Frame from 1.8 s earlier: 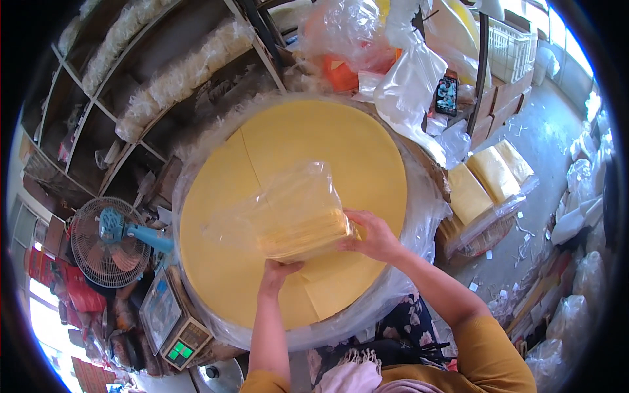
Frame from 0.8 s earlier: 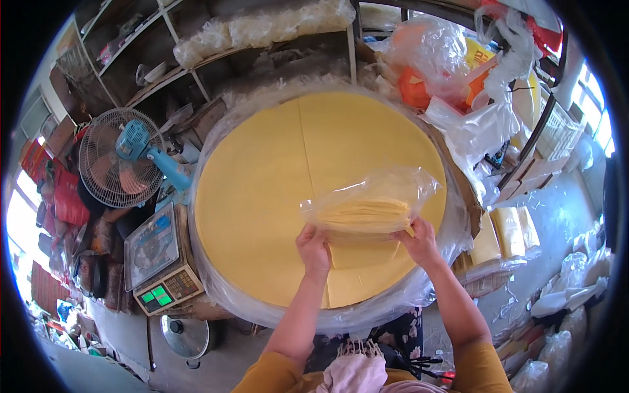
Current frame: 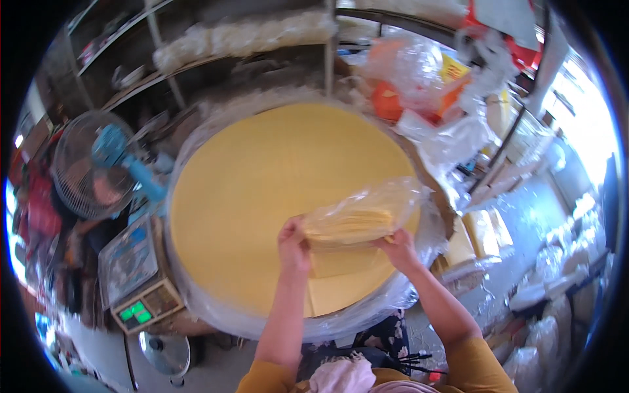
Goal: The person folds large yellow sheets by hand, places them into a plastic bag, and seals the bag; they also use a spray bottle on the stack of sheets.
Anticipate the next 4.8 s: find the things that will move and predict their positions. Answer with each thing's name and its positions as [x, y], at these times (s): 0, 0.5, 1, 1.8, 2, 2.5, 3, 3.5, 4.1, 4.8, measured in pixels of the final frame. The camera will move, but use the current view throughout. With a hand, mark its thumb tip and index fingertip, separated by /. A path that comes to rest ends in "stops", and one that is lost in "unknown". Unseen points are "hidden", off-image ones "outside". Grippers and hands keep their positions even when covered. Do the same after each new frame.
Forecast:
clear plastic bag of folded yellow sheets: [351, 223] [345, 224] [342, 221] [346, 222] [344, 223] [358, 222] [370, 224] [373, 231] [367, 230] [341, 229]
left hand: [302, 224]/[303, 222] [295, 223]/[296, 213] [297, 218]/[301, 217] [299, 224]/[304, 214] [296, 227]/[305, 222] [327, 237]/[319, 218] [325, 234]/[321, 213] [331, 245]/[327, 230] [325, 249]/[317, 232] [322, 244]/[314, 226]
right hand: [371, 242]/[373, 230] [365, 240]/[369, 223] [362, 240]/[368, 222] [364, 241]/[370, 223] [361, 241]/[366, 226] [371, 240]/[376, 221] [383, 235]/[385, 219] [384, 240]/[384, 222] [378, 242]/[380, 224] [366, 249]/[378, 222]

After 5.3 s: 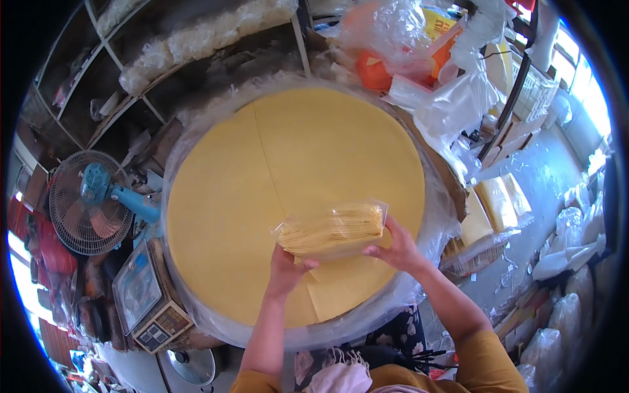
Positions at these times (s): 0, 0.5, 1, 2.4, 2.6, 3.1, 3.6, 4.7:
clear plastic bag of folded yellow sheets: [330, 231] [331, 231] [319, 209] [330, 235] [333, 238] [332, 235] stops
left hand: [315, 252]/[305, 235] [321, 252]/[312, 238] [311, 241]/[311, 239] [325, 266]/[297, 264] [323, 278]/[296, 266] [326, 284]/[303, 276] [327, 283]/[305, 279] [305, 274]/[293, 280]
right hand: [364, 246]/[371, 216] [360, 249]/[364, 225] [347, 234]/[352, 229] [366, 273]/[371, 244] [369, 272]/[375, 247] [371, 268]/[380, 251] [372, 263]/[379, 252] [367, 252]/[376, 250]

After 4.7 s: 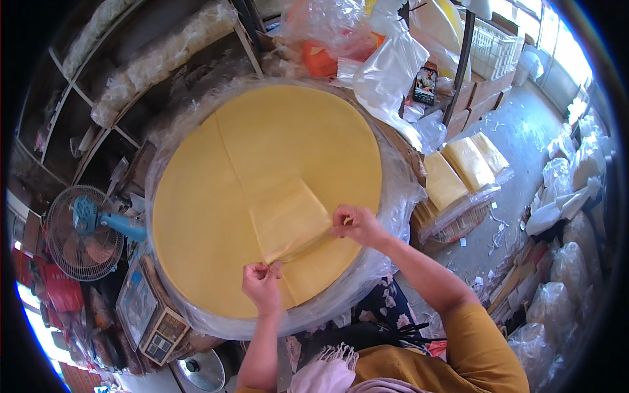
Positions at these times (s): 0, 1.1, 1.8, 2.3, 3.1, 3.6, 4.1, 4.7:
clear plastic bag of folded yellow sheets: [289, 220] [277, 247] [304, 242] [311, 239] [312, 243] [312, 240] [292, 236] [279, 223]
left hand: [275, 261]/[265, 269] [244, 247]/[241, 245] [316, 295]/[321, 287] [251, 224]/[273, 222] [317, 237]/[297, 209] [338, 299]/[312, 295] [255, 257]/[255, 268] [227, 224]/[220, 212]
right hand: [330, 232]/[339, 228] [298, 223]/[286, 208] [359, 268]/[358, 261] [347, 265]/[344, 271] [361, 258]/[360, 255] [373, 249]/[373, 233] [328, 196]/[337, 194] [315, 167]/[312, 165]

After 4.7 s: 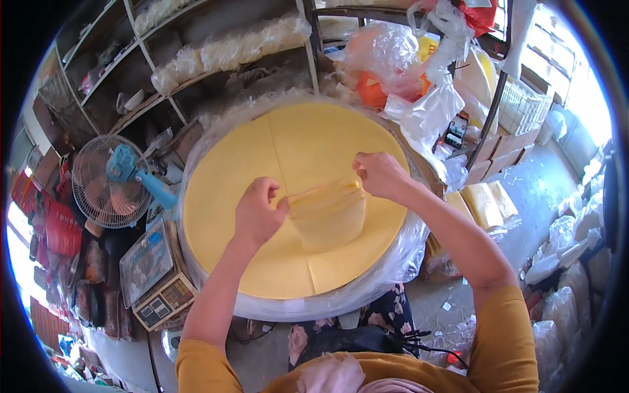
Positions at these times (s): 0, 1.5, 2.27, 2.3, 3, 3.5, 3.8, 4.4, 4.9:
clear plastic bag of folded yellow sheets: [326, 211] [331, 222] [334, 235] [333, 235] [334, 224] [336, 227] stops
left hand: [281, 200]/[278, 189] [297, 227]/[289, 214] [321, 236]/[302, 206] [321, 235]/[303, 207] [296, 223]/[292, 206] [313, 235]/[296, 217] [314, 234]/[297, 219] [315, 237]/[299, 224] [322, 238]/[293, 209]
right hand: [365, 172]/[362, 171] [375, 205]/[378, 201] [322, 202]/[318, 198] [321, 202]/[317, 199] [373, 205]/[375, 200] [371, 205]/[373, 197] [371, 203]/[374, 199] [366, 211]/[368, 207] [370, 210]/[369, 205]

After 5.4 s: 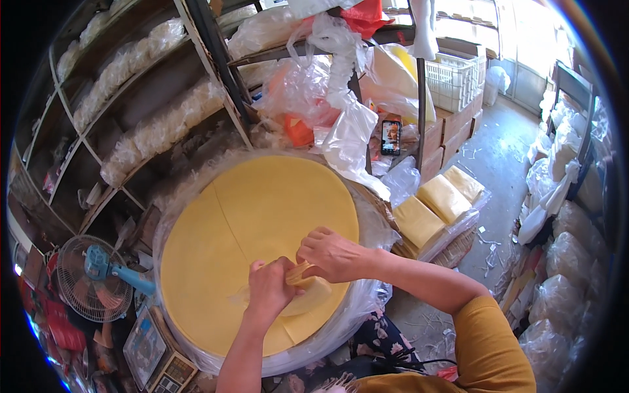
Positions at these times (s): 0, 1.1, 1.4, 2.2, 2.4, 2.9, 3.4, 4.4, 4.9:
clear plastic bag of folded yellow sheets: [300, 290] [295, 294] [294, 296] [287, 301] [283, 296] [278, 294] [279, 297] [270, 300] [270, 300]
left hand: [303, 291]/[292, 271] [296, 297]/[283, 277] [294, 295]/[283, 277] [286, 296]/[278, 282] [281, 291]/[258, 265] [267, 297]/[253, 285] [268, 299]/[254, 287] [277, 299]/[261, 288] [259, 293]/[241, 278]
right hand: [313, 267]/[309, 262] [302, 276]/[299, 267] [297, 278]/[293, 268] [281, 286]/[282, 276] [283, 278]/[285, 270] [279, 278]/[277, 272] [272, 285]/[272, 278] [263, 299]/[262, 287] [245, 285]/[244, 279]

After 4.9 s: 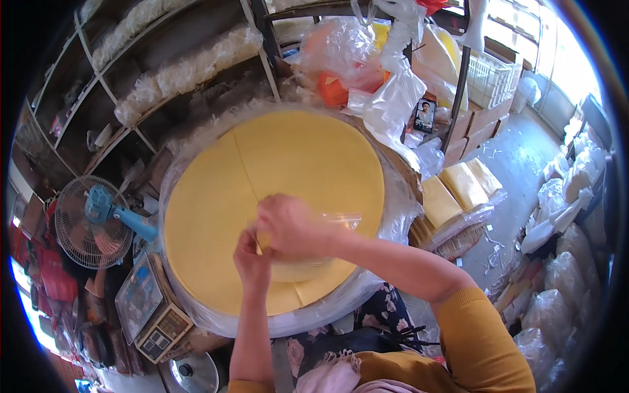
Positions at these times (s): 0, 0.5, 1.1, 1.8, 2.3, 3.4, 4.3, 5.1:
clear plastic bag of folded yellow sheets: [300, 251] [314, 249] [312, 251] [488, 183] [489, 178] [482, 172] stops
pink spray bottle: hidden hidden hidden hidden hidden hidden [432, 242] [357, 138]
left hand: [278, 245]/[261, 227] [306, 256]/[286, 238] [283, 244]/[280, 249] [370, 225]/[356, 207] [367, 234]/[354, 216] [379, 230]/[366, 211] [306, 325]/[310, 322] [320, 345]/[320, 345]
right hand: [268, 232]/[268, 227] [352, 219]/[353, 226] [342, 241]/[348, 254] [504, 206]/[499, 203] [500, 191]/[501, 192] [401, 269]/[400, 263] [442, 192]/[452, 215] [356, 60]/[359, 80]

